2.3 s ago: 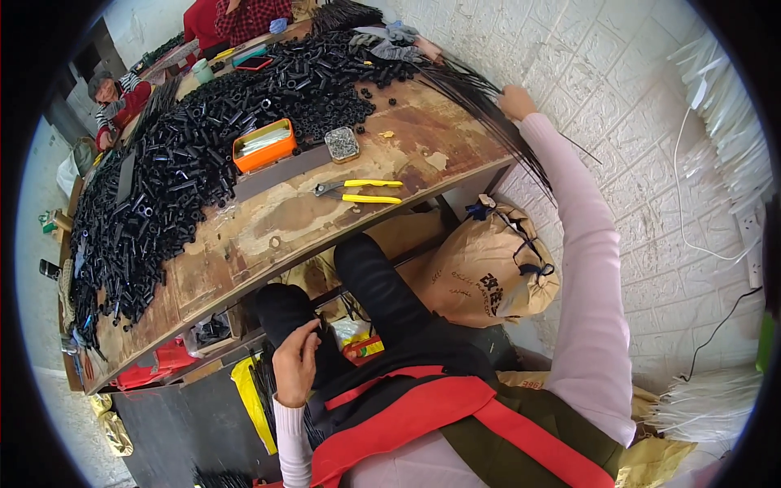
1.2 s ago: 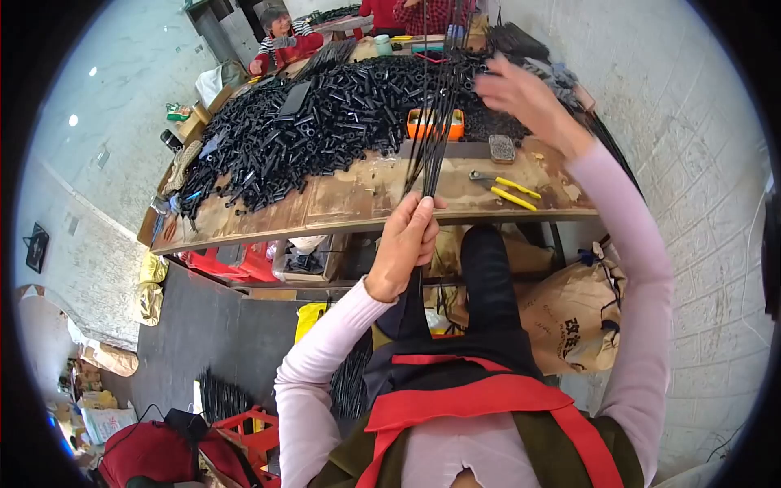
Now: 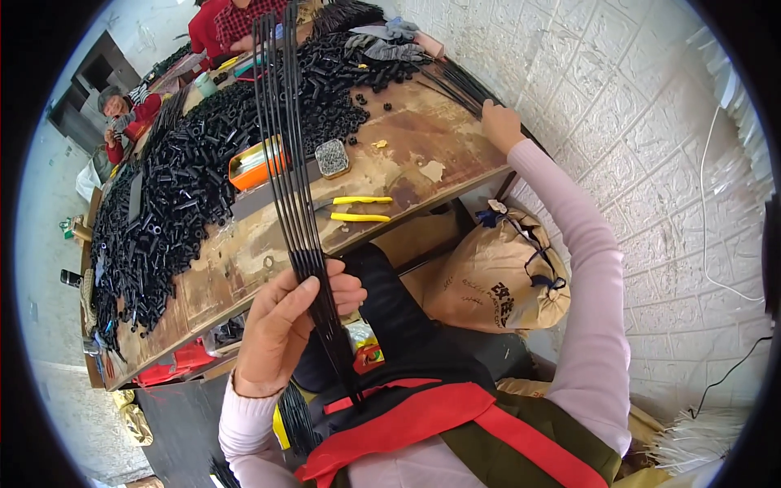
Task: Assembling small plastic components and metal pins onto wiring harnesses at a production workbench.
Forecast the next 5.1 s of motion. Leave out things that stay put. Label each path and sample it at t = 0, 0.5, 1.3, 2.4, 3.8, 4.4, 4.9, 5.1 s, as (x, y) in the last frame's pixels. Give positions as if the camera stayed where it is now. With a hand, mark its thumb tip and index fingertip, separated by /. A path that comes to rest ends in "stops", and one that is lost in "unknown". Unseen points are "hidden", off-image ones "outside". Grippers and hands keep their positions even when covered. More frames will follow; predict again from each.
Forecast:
bundle of thin black rods: (299, 226) (265, 244) (221, 296) (222, 232) (223, 229) (219, 229) (234, 259) (235, 263)
thin silver wire: hidden hidden hidden hidden (254, 162) (241, 167) (230, 232) (228, 235)
left hand: (308, 281)/(335, 266) (280, 291)/(306, 270) (215, 293)/(222, 274) (207, 277)/(250, 251) (254, 274)/(251, 236) (242, 259)/(242, 231) (231, 247)/(231, 228) (229, 248)/(230, 228)
right hand: (487, 117)/(491, 119) (491, 91)/(495, 91) (286, 334)/(297, 332) (218, 265)/(215, 259) (260, 170)/(263, 166) (251, 167)/(245, 164) (277, 229)/(227, 232) (274, 229)/(224, 233)

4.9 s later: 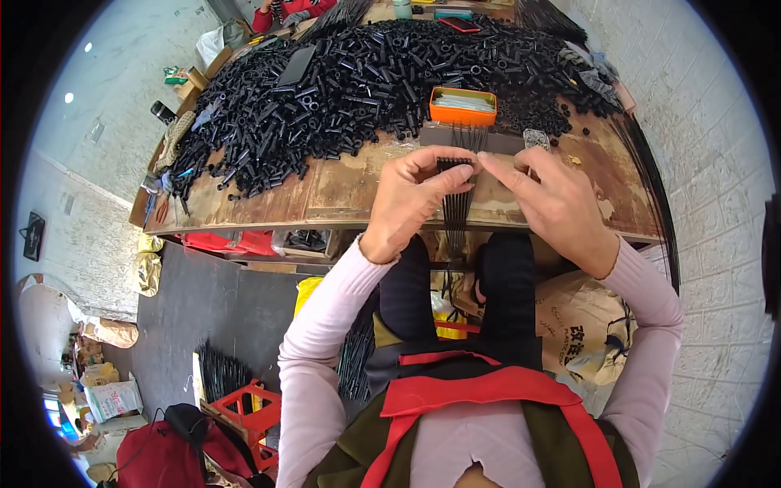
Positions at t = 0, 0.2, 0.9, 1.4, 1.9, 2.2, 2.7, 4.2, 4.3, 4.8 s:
bundle of thin black rods: (458, 185) (457, 189) (454, 189) (453, 184) (449, 181) (452, 184) (450, 185) (462, 205) stops
thin silver wire: (481, 160) (480, 162) (476, 162) (471, 162) (476, 153) (476, 161) (471, 163) (472, 293) stops
thin silver wire: hidden hidden hidden hidden hidden hidden hidden (472, 106) (476, 125) (479, 129)
left hand: (465, 173)/(471, 155) (464, 173)/(470, 155) (457, 172)/(464, 158) (456, 173)/(463, 157) (449, 168)/(457, 152) (450, 172)/(461, 155) (444, 176)/(459, 161) (441, 224)/(485, 197) stops
right hand: (524, 187)/(488, 159) (523, 186)/(488, 159) (506, 178)/(495, 161) (498, 180)/(482, 160) (521, 165)/(510, 147) (523, 177)/(505, 153) (519, 183)/(496, 155) (482, 112)/(477, 106) (494, 132)/(483, 121) (509, 147)/(491, 129)

